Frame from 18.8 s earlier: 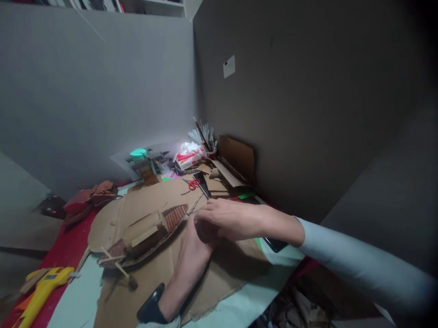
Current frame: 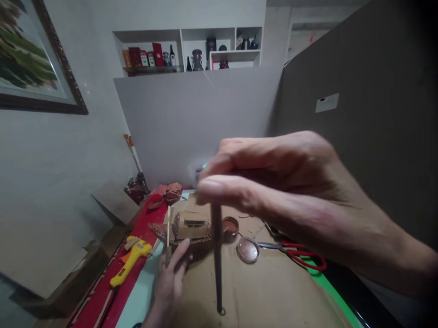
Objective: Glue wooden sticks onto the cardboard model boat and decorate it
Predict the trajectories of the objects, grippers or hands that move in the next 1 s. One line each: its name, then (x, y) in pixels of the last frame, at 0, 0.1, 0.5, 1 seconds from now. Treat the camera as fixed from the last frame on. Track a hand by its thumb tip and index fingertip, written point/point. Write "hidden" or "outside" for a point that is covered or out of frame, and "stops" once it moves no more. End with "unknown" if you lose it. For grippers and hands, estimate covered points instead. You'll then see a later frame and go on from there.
cardboard model boat: hidden (189, 230) (177, 227) (176, 242)
dark-handled paintbrush: hidden (239, 239) (297, 250) (307, 247)

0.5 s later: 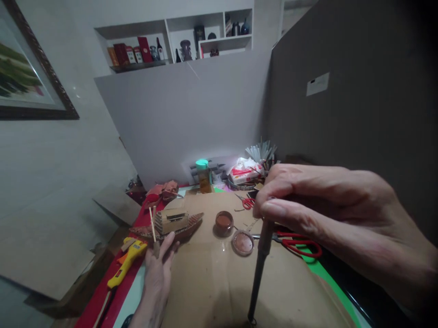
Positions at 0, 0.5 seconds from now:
cardboard model boat: (171, 226) (170, 240)
dark-handled paintbrush: (264, 248) (280, 243)
left hand: (168, 232)/(165, 230) (172, 251)/(167, 245)
right hand: (254, 210)/(265, 227) (275, 203)/(286, 225)

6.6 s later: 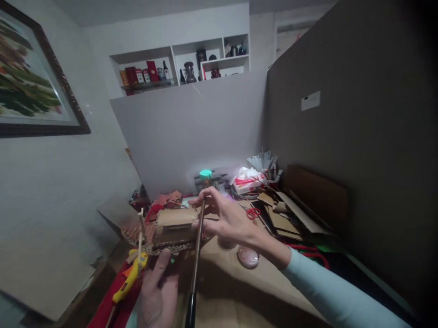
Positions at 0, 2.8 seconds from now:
cardboard model boat: (171, 231) (175, 249)
dark-handled paintbrush: (197, 258) (261, 190)
left hand: (169, 245)/(165, 230) (153, 245)/(161, 232)
right hand: (193, 228)/(200, 206) (243, 198)/(247, 205)

